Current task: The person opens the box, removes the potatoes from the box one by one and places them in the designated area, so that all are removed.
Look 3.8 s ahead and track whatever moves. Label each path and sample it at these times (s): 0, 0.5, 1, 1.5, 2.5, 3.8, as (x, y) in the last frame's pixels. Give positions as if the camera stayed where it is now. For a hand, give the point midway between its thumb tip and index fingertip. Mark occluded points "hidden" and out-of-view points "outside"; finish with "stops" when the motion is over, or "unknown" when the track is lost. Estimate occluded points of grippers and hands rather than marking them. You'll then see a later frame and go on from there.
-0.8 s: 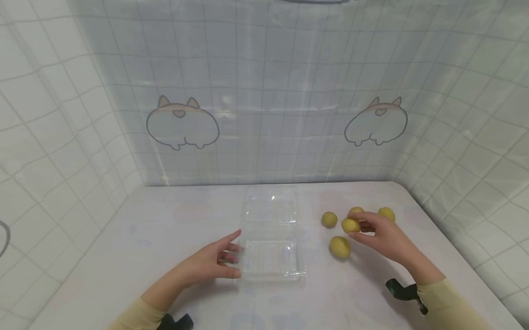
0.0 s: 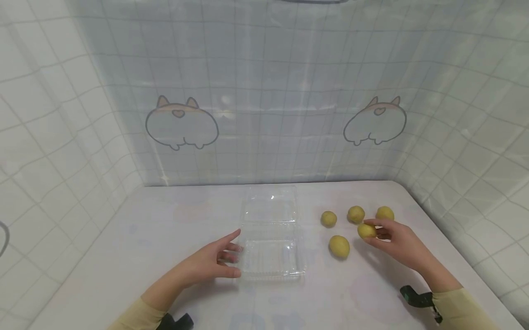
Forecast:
small yellow potato: (367, 231) (372, 237) (371, 242) stops
right hand: (360, 233) (365, 238) (365, 244) stops

